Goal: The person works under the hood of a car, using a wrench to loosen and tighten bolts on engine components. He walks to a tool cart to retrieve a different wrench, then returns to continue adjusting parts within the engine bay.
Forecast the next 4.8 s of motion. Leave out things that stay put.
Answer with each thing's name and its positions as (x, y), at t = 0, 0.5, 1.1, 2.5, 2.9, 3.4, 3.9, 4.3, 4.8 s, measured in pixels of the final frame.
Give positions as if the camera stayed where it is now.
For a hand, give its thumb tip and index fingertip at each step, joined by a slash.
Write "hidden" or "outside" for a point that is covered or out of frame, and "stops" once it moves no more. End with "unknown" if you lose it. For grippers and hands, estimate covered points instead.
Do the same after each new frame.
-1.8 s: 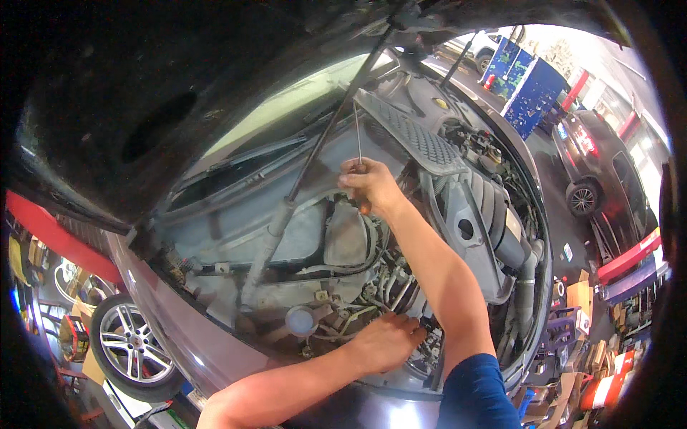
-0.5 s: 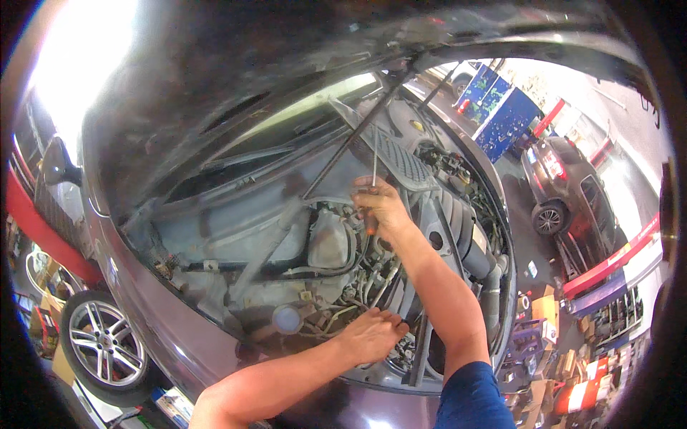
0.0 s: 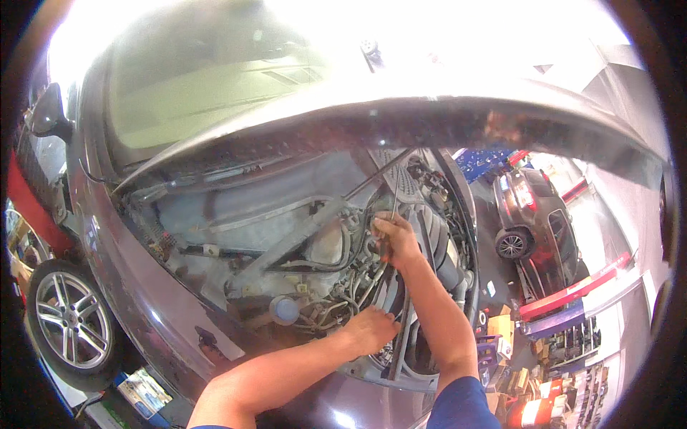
long flathead screwdriver with orange and black handle: (393, 217) (379, 252) hidden hidden hidden (389, 243) (364, 223) (330, 213) (308, 251)
left hand: (380, 335)/(387, 330) (382, 340)/(385, 336) (400, 343)/(398, 343) (413, 333)/(412, 334) (396, 344)/(396, 346) (383, 336)/(380, 338) (371, 334)/(368, 332) stops
right hand: (377, 221)/(377, 217) (362, 264)/(364, 258) (378, 264)/(383, 257) (371, 227)/(374, 220) (372, 263)/(373, 257) (377, 251)/(381, 251) (356, 238)/(360, 236) (324, 226)/(329, 214) (310, 262)/(313, 255)

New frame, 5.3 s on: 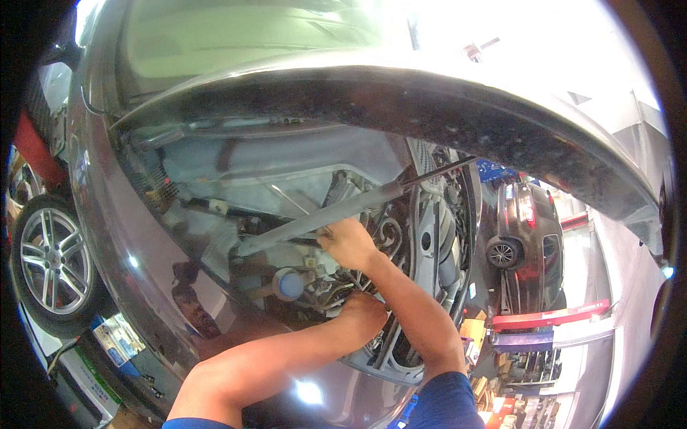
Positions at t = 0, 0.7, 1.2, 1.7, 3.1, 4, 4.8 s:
long flathead screwdriver with orange and black handle: (311, 217) (305, 219) (308, 216) (310, 220) (388, 305) (368, 334) (366, 345)
left hand: (369, 319)/(368, 320) (374, 321)/(370, 320) (377, 324)/(375, 325) (380, 323)/(378, 325) (360, 328)/(356, 325) (298, 235)/(292, 226) (298, 241)/(294, 232)
right hand: (322, 236)/(324, 232) (325, 235)/(327, 233) (323, 238)/(321, 227) (321, 240)/(325, 234) (372, 319)/(384, 311) (363, 341)/(378, 320) (350, 347)/(362, 328)

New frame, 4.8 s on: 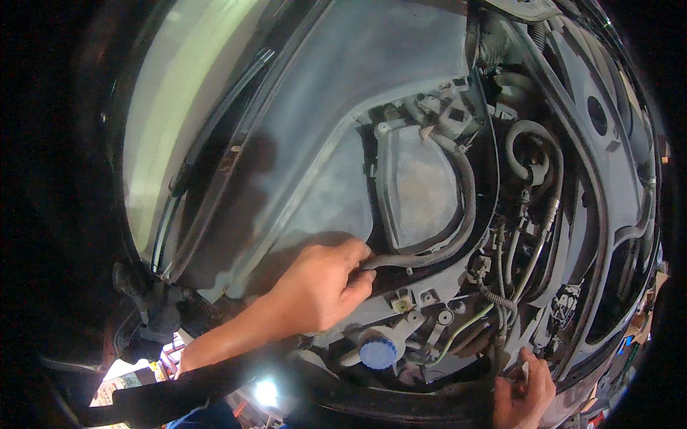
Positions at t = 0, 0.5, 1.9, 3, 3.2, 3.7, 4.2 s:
long flathead screwdriver with orange and black handle: (525, 375) (525, 374) (513, 357) (512, 343) (513, 324) (533, 312) (531, 312)
dark rubber coolant hose: (459, 240) (456, 236) (463, 245) (460, 257) (451, 245) (425, 233) (447, 240)
left hand: (370, 278)/(362, 266) (367, 277)/(358, 271) (391, 284)/(381, 274) (369, 310)/(383, 269) (370, 291)/(371, 254) (355, 269)/(358, 240) (363, 282)/(352, 235)
right hand: (504, 378)/(523, 349) (503, 377)/(522, 349) (489, 375)/(507, 352) (491, 371)/(515, 338) (495, 358)/(514, 329) (509, 343)/(514, 328) (506, 342)/(521, 317)

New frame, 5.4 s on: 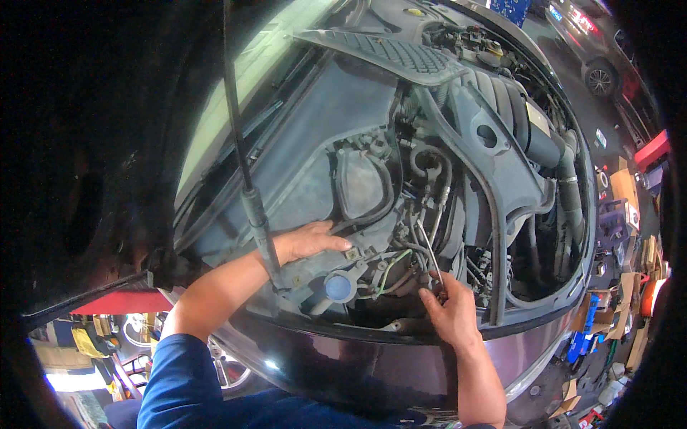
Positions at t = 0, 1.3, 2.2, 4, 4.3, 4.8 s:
long flathead screwdriver with orange and black handle: (438, 272) (446, 224) (439, 180) (423, 169) (429, 167) (436, 163)
dark rubber coolant hose: (383, 209) (387, 204) (391, 201) (389, 170) (385, 169) (381, 165)
left hand: (348, 246)/(348, 234) (353, 335)/(352, 321) (370, 242)/(356, 216) (398, 189)/(390, 192) (393, 184)/(387, 189) (388, 181)/(380, 186)
right hand: (423, 294)/(432, 279) (429, 246)/(438, 229) (441, 193)/(449, 185) (443, 185)/(446, 181) (447, 183)/(449, 180) (454, 175)/(453, 167)

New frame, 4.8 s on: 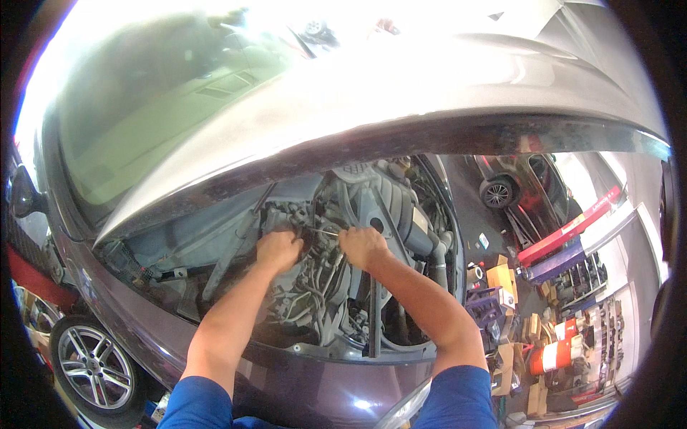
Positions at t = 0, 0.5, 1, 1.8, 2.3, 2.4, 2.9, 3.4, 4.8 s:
long flathead screwdriver with orange and black handle: (338, 236) (346, 253) (324, 333) (296, 264) (292, 268) (294, 271) (295, 261) (300, 266) (328, 288)
dark rubber coolant hose: (296, 228) (266, 211) (262, 210) (251, 214) (250, 210) (252, 209) (248, 210) (250, 212) (244, 202)
left hand: (301, 241)/(291, 243) (260, 219)/(257, 224) (256, 230)/(250, 239) (254, 239)/(242, 243) (250, 236)/(238, 244) (248, 234)/(235, 245) (239, 233)/(237, 235) (241, 234)/(239, 237) (225, 225)/(219, 232)
right hand: (350, 247)/(349, 241) (349, 264)/(350, 259) (326, 347)/(331, 328) (309, 270)/(308, 269) (299, 274)/(299, 275) (301, 275)/(300, 275) (311, 261)/(314, 264) (313, 268)/(315, 269) (341, 299)/(338, 287)

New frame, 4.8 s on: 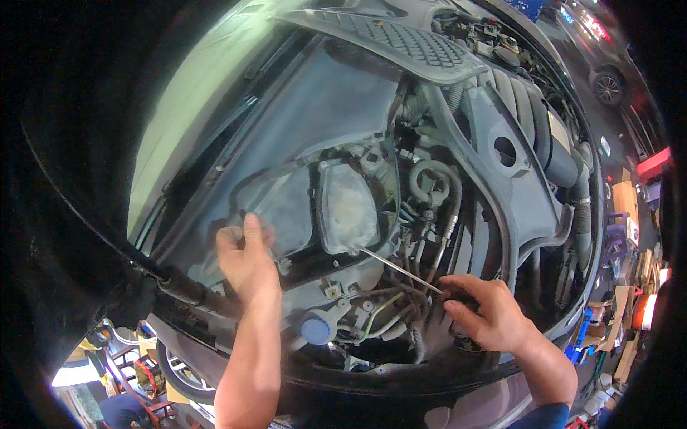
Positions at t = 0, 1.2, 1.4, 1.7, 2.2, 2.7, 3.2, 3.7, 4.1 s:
long flathead screwdriver with orange and black handle: (429, 286) (398, 224) (399, 237) (428, 263) (431, 272) (431, 278) (435, 301) (440, 329) (442, 321)
dark rubber coolant hose: (268, 174) (310, 153) (312, 156) (312, 166) (321, 190) (319, 212) (315, 203) (321, 223) (317, 218)
left hand: (253, 216)/(250, 226) (347, 169)/(333, 157) (336, 165)/(331, 160) (314, 183)/(312, 162) (329, 215)/(306, 196) (342, 239)/(309, 215) (358, 239)/(306, 214) (379, 220)/(310, 197) (377, 217)/(306, 199)
right hand: (450, 307)/(447, 281) (404, 253)/(409, 232) (409, 270)/(415, 243) (438, 293)/(441, 265) (445, 304)/(450, 274) (444, 309)/(447, 280) (450, 332)/(449, 306) (444, 361)/(447, 337) (446, 350)/(451, 327)

